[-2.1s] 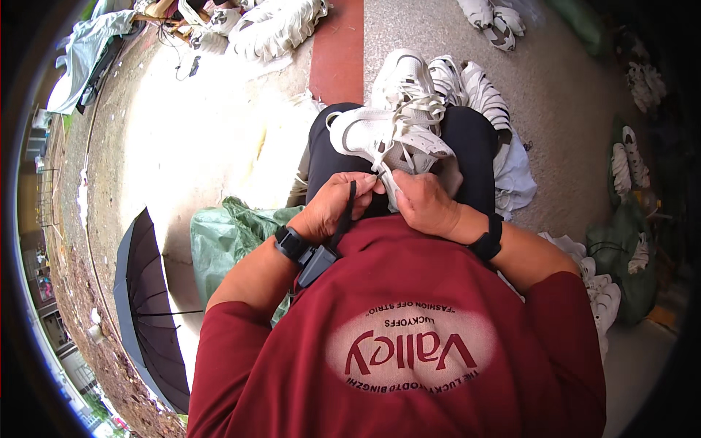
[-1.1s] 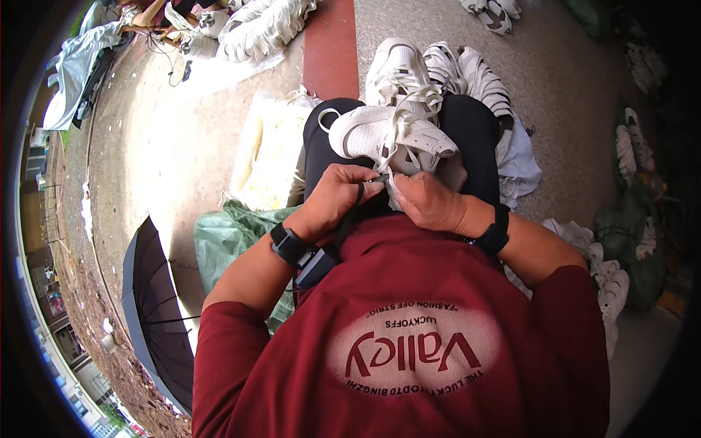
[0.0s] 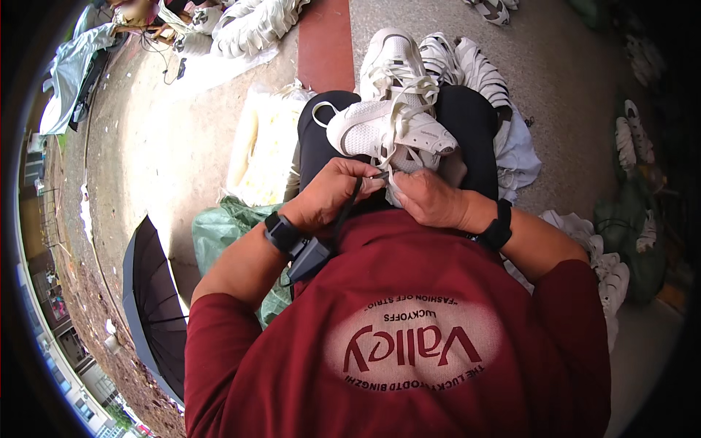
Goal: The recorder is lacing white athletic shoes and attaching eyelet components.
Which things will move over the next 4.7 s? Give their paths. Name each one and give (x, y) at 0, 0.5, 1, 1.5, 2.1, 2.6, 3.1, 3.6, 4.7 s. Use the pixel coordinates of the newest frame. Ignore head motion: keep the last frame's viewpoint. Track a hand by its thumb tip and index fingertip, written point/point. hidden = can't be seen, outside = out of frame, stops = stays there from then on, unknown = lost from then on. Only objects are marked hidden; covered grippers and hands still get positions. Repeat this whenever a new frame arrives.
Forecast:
white athletic shoe upper: (392, 131) (363, 142) (429, 124) (443, 119) (445, 102) (390, 92) (394, 81) (389, 89) (390, 86)
white shoelace: (390, 142) (364, 143) (394, 118) (378, 131) (381, 112) (275, 162) (281, 161) (306, 160) (384, 112)
small tool with black strap: (357, 189) (339, 202) hidden hidden hidden hidden hidden hidden hidden
left hand: (378, 179)/(378, 177) (349, 199)/(351, 189) (288, 311)/(286, 294) (361, 138)/(356, 125) (366, 140)/(363, 142) (267, 173)/(266, 177) (261, 166)/(265, 171) (265, 150)/(264, 159) (378, 121)/(376, 123)
right hand: (400, 197)/(402, 192) (387, 181)/(382, 177) (430, 137)/(443, 143) (451, 137)/(454, 140) (454, 110)/(455, 113) (395, 84)/(399, 86) (386, 93)/(397, 93) (352, 182)/(357, 186) (397, 110)/(394, 108)

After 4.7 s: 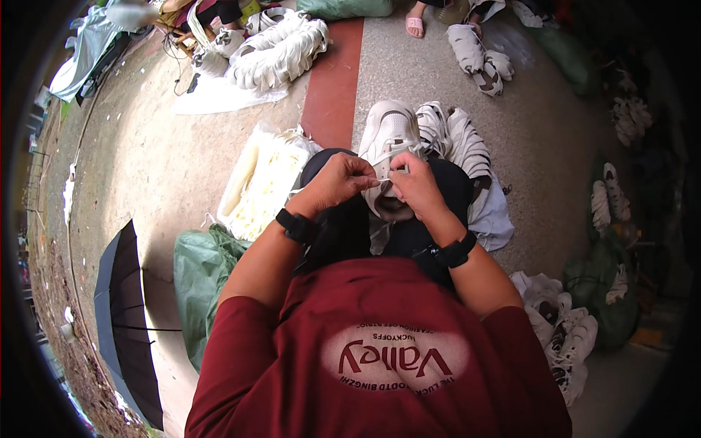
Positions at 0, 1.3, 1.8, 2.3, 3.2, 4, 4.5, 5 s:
white athletic shoe upper: (390, 153) (385, 165) (384, 170) (394, 155) stops
white shoelace: (381, 175) (390, 152) (394, 157) (316, 170) (317, 171) (381, 146) (376, 150) (418, 148)
left hand: (374, 182)/(372, 183) (375, 143)/(374, 144) (384, 148)/(384, 148) (381, 148)/(380, 150) (388, 155)/(379, 151) (375, 159)/(374, 140) (375, 152)/(374, 149) (367, 157)/(362, 149)
right hand: (391, 174)/(389, 172) (390, 171)/(382, 154) (394, 164)/(387, 153) (390, 158)/(387, 156) (390, 161)/(379, 155) (399, 157)/(397, 149) (382, 153)/(384, 152) (467, 155)/(465, 156)

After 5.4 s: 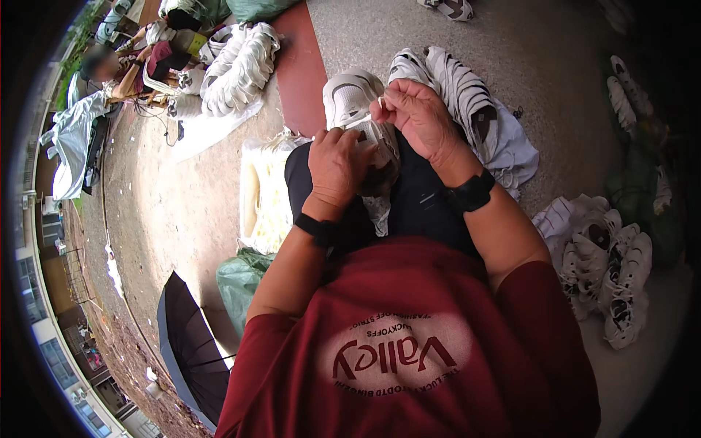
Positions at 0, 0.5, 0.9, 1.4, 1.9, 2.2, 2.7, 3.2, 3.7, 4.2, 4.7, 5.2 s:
left hand: (367, 145)/(357, 140) (361, 131)/(355, 133) (224, 237)/(222, 236) (304, 143)/(306, 152) (337, 117)/(339, 120) (324, 122)/(325, 124) (334, 128)/(338, 135) (332, 126)/(326, 134) (339, 142)/(321, 134) (336, 140)/(331, 128) (318, 153)/(315, 146) (240, 245)/(242, 245)
right hand: (391, 89)/(386, 102) (381, 90)/(386, 105) (533, 138)/(537, 145) (410, 116)/(409, 109) (367, 113)/(375, 116) (367, 106)/(375, 112) (370, 111)/(376, 119) (385, 109)/(386, 105) (400, 132)/(403, 104) (372, 120)/(372, 109) (411, 115)/(411, 115) (540, 181)/(538, 182)

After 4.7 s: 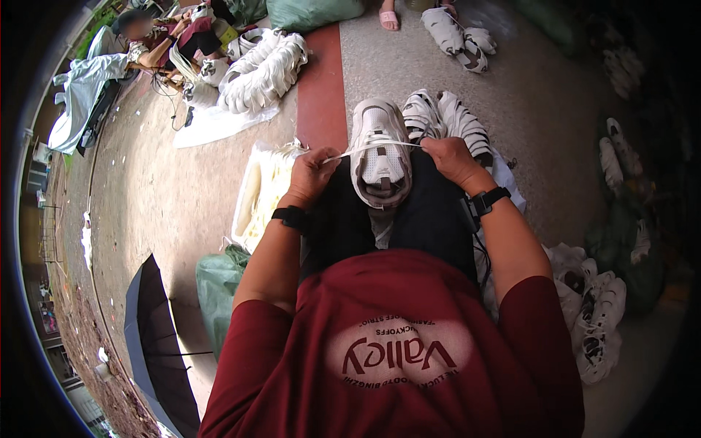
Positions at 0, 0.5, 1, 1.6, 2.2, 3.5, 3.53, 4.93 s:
left hand: (338, 163)/(337, 157) (234, 238)/(236, 239) (245, 258)/(244, 261) (354, 153)/(351, 160) (355, 149)/(352, 160) (361, 139)/(363, 146) (362, 139)/(363, 145) (364, 155)/(362, 150)
right hand: (428, 148)/(428, 147) (526, 225)/(524, 227) (510, 235)/(509, 238) (399, 140)/(404, 146) (394, 147)/(396, 142) (379, 154)/(377, 147) (380, 155)/(377, 147) (411, 159)/(413, 159)

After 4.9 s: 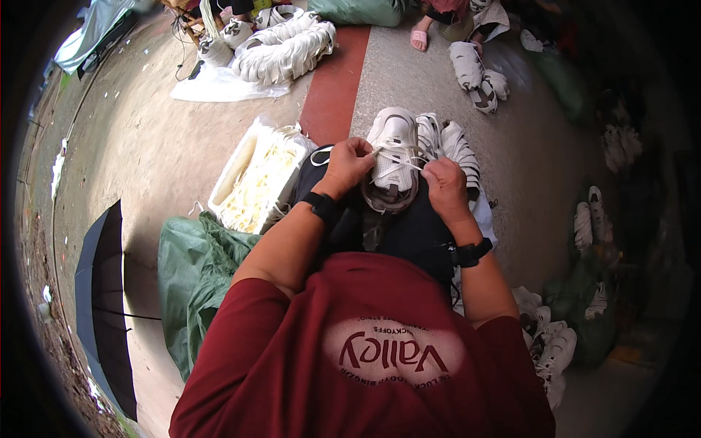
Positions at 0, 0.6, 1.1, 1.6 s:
white athletic shoe upper: (392, 160) (374, 159) stops
white shoelace: (396, 159) (374, 148) (389, 151) (409, 161)
right hand: (421, 173)/(422, 173) (394, 167)/(389, 162) (393, 161)/(394, 158) (433, 167)/(433, 169)

